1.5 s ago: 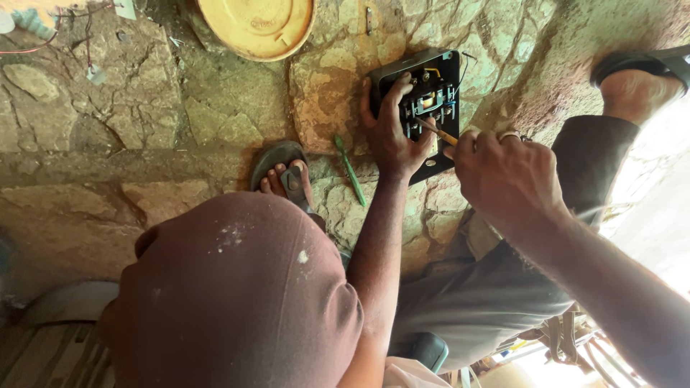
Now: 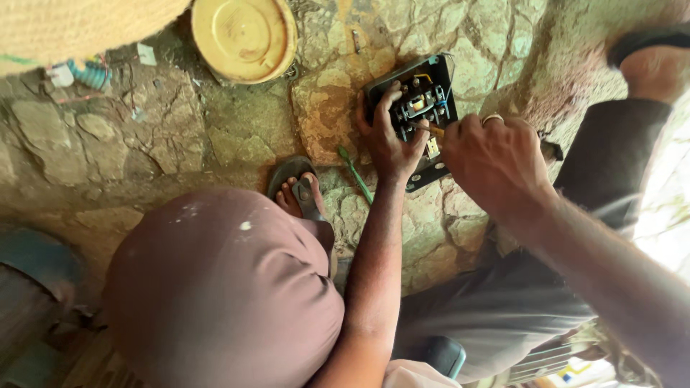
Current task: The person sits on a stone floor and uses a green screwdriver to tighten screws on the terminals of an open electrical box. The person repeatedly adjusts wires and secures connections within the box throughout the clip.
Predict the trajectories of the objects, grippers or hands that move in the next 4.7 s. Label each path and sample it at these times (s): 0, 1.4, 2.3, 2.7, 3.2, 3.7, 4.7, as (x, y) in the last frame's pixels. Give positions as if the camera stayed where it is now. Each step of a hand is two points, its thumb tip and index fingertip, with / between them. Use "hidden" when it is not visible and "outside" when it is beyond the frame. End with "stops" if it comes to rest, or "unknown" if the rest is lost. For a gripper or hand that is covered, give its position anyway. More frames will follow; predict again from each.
right hand: (461, 144)/(468, 137) (471, 149)/(468, 137) (466, 150)/(465, 137) (465, 149)/(444, 124) (472, 141)/(444, 139) (471, 137)/(452, 130) (451, 130)/(465, 142)

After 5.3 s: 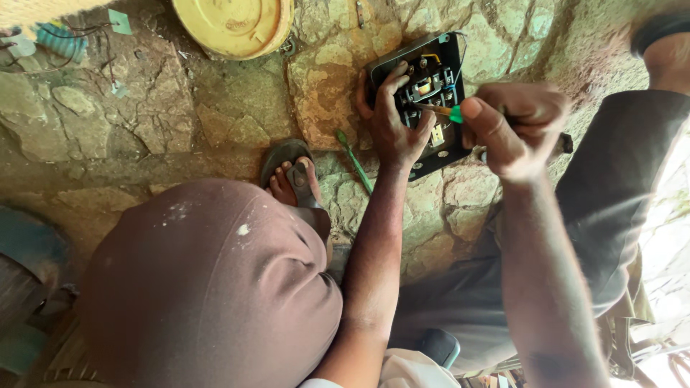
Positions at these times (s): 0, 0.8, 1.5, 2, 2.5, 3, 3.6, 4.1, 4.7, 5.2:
green-handled screwdriver: (452, 112) (444, 114) (448, 108) (434, 107) (453, 119) (471, 131) (479, 141) (465, 128) stops
open black electrical box: (422, 102) (422, 101) (425, 102) (420, 99) (426, 90) (442, 118) (441, 110) (431, 104) stops
left hand: (428, 107)/(404, 77) (435, 107)/(409, 73) (438, 107)/(412, 70) (436, 99)/(406, 66) (440, 101)/(415, 67) (417, 126)/(414, 96) (409, 110)/(415, 105) (396, 111)/(404, 101) (401, 107)/(406, 100) (406, 106)/(403, 98)
right hand: (476, 99)/(480, 139) (502, 108)/(495, 136) (499, 91)/(480, 127) (492, 106)/(479, 139) (466, 107)/(440, 120) (488, 117)/(498, 128) (479, 140)/(490, 134) (459, 135)/(492, 133) (455, 136)/(490, 129) (458, 135)/(490, 127)

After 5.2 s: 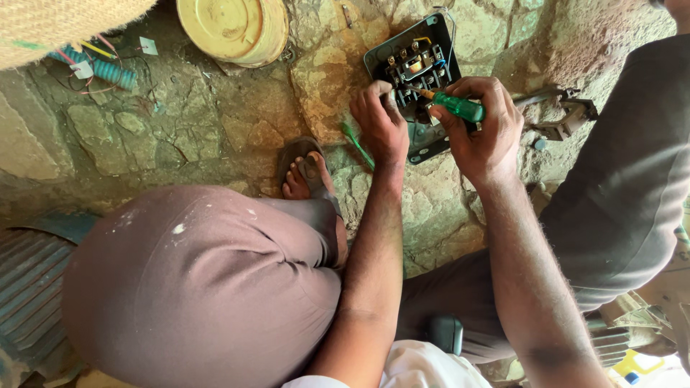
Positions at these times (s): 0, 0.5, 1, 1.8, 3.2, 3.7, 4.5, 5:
green-handled screwdriver: (441, 99) (440, 99) (440, 103) (443, 96) (437, 80) (442, 86) stops
left hand: (392, 94)/(387, 87) (393, 90)/(389, 86) (393, 93)/(384, 70) (388, 94)/(382, 75) (383, 96)/(378, 67) (388, 93)/(384, 76) (388, 93)/(387, 81) (392, 92)/(389, 70)
right hand: (432, 105)/(461, 91) (435, 106)/(462, 94) (444, 101)/(468, 90) (453, 94)/(493, 69) (475, 98)/(456, 80) (463, 102)/(453, 75) (460, 92)/(477, 97) (460, 83)/(475, 101)

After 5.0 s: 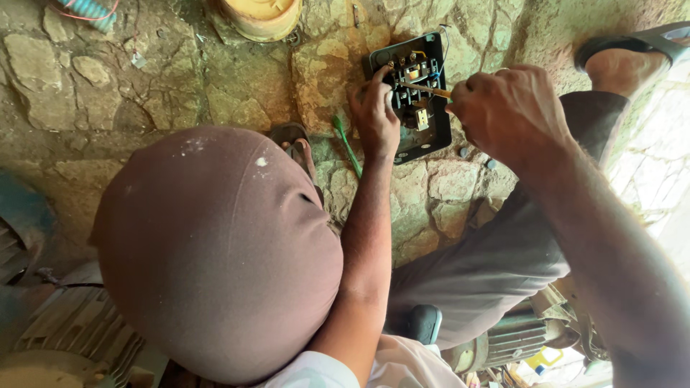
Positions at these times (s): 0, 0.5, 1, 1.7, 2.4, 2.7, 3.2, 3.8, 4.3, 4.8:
green-handled screwdriver: (448, 95) (449, 94) (440, 91) (450, 96) (446, 96) (440, 94) (438, 94) (432, 90) stops
open black electrical box: (412, 97) (421, 95) stops
left hand: (388, 95)/(389, 74) (393, 98)/(397, 89) (392, 92)/(394, 89) (394, 94)/(394, 92) (396, 96)/(400, 93) (394, 96)/(397, 93) (396, 91)/(393, 88) (397, 93)/(400, 86) stops
right hand: (465, 90)/(474, 109) (456, 96)/(461, 103) (468, 96)/(465, 112) (464, 101)/(469, 111) (463, 103)/(465, 112) (461, 108)/(466, 111) (457, 106)/(459, 108) (473, 96)/(461, 104) stops

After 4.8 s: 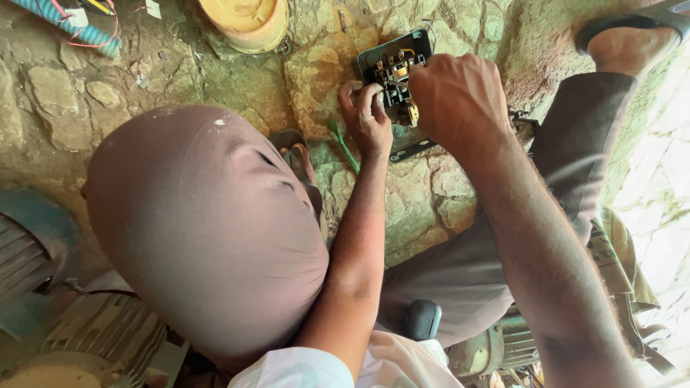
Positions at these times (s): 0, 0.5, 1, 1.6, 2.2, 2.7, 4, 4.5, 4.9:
left hand: (378, 92)/(378, 86) (376, 93)/(375, 87) (376, 93)/(372, 89) (377, 93)/(374, 89) (376, 97)/(378, 88) (376, 96)/(379, 89) (372, 99)/(364, 93) (384, 81)/(369, 85) (379, 84)/(374, 83)
right hand: (438, 85)/(432, 97) (434, 90)/(430, 94) (436, 87)/(434, 99) (424, 93)/(426, 95) (436, 98)/(431, 95) (436, 93)/(432, 96) (428, 95)/(430, 95) (426, 96)/(435, 95) (420, 104)/(430, 95)

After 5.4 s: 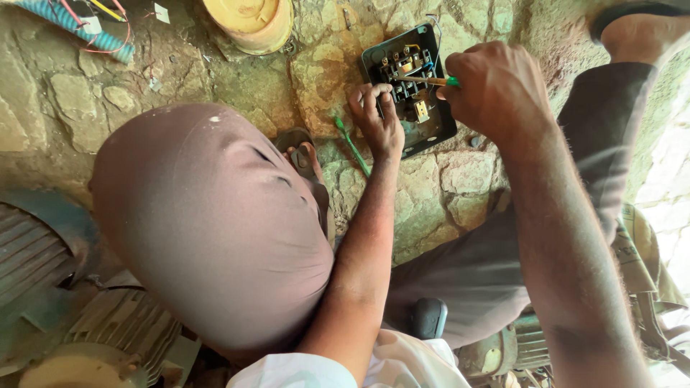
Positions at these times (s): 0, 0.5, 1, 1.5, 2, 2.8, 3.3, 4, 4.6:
green-handled screwdriver: (446, 82) (455, 94) (463, 93) stops
left hand: (387, 90)/(388, 90) (393, 92)/(393, 93) (383, 101)/(381, 91) (384, 97)/(384, 89) (382, 92)/(387, 87) (384, 93)/(383, 86) (376, 100)/(385, 83) (383, 90)/(383, 82) (384, 88)/(382, 83)
right hand: (443, 89)/(461, 88) (449, 103)/(467, 97) (455, 102)/(473, 96) (457, 105)/(474, 97) (457, 106)/(478, 101) stops

